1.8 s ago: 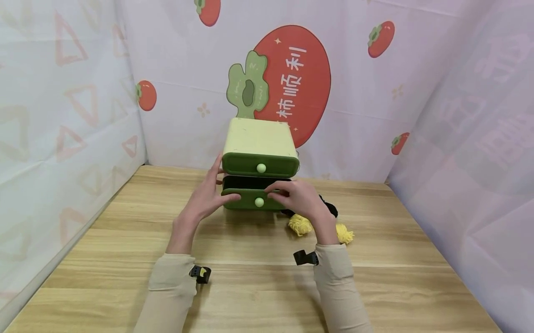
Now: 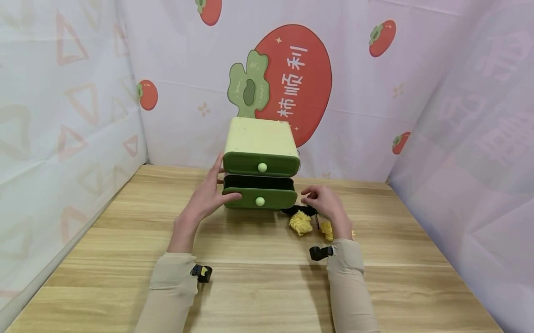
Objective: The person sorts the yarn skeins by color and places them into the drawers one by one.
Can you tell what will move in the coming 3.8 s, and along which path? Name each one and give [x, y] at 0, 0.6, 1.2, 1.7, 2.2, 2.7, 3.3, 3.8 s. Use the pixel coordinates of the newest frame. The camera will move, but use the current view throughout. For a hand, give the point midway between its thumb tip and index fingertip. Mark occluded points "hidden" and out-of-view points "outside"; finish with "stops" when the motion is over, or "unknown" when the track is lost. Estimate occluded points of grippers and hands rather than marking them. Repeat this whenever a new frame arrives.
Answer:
black yarn skein: [299, 211] [300, 208] [303, 206] [310, 198] [310, 186] [312, 174] [290, 174] [271, 177]
right hand: [302, 198] [303, 210] [303, 210] [308, 199] [312, 188] [313, 176] [289, 175] [274, 177]

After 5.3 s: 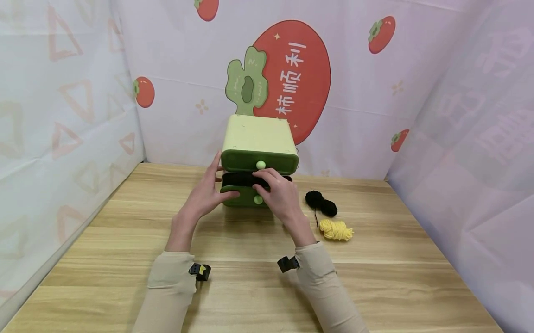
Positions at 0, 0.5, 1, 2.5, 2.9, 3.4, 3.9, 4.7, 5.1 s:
right hand: [252, 181] [253, 183] [261, 179] [299, 171] [307, 176] [313, 186] [318, 198] [319, 201] [319, 194]

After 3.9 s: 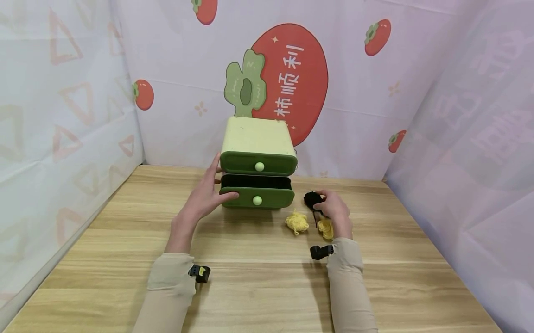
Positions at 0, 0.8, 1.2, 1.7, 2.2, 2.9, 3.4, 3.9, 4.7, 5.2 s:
black yarn skein with loose strand: [318, 203] [317, 206] [315, 200] [318, 185] [318, 173] [309, 171] [288, 175] [270, 180] hidden hidden
right hand: [317, 198] [318, 202] [317, 195] [319, 181] [319, 171] [311, 171] [291, 176] [276, 179] [271, 183] [261, 195]

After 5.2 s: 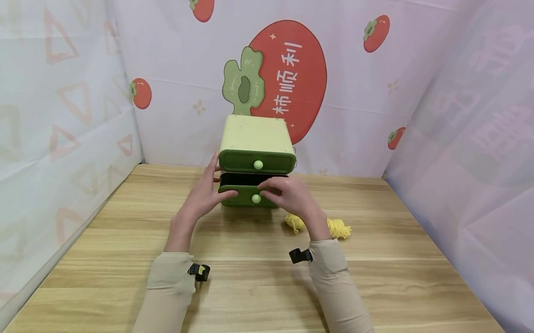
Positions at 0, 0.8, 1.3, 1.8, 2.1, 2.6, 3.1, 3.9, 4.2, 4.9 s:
green middle drawer: [255, 194] [256, 194] [256, 193] [256, 187] [255, 184] stops
right hand: [260, 194] [253, 205] [253, 201] [253, 192] [253, 190] [253, 186] [252, 186] [250, 200] stops

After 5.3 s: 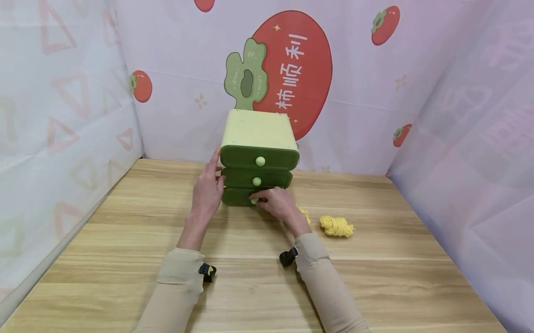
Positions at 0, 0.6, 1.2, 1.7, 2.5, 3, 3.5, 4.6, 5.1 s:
green bottom drawer: [255, 198] [254, 205] [255, 209] stops
right hand: [252, 203] [252, 213] [252, 218] [263, 206] [282, 199] [291, 203] [293, 212] stops

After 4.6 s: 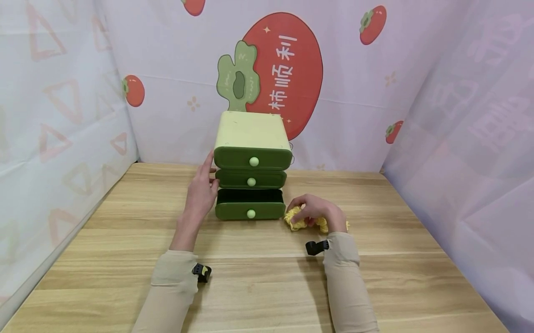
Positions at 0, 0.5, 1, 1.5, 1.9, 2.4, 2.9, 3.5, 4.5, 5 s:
yellow yarn skein: [295, 217] [296, 214] [296, 211] [295, 207] [293, 201] [286, 196] [274, 193] [259, 192] [245, 197] [244, 196]
right hand: [289, 219] [290, 215] [290, 212] [290, 208] [287, 203] [281, 196] [270, 193] [257, 192] [245, 199] [250, 199]

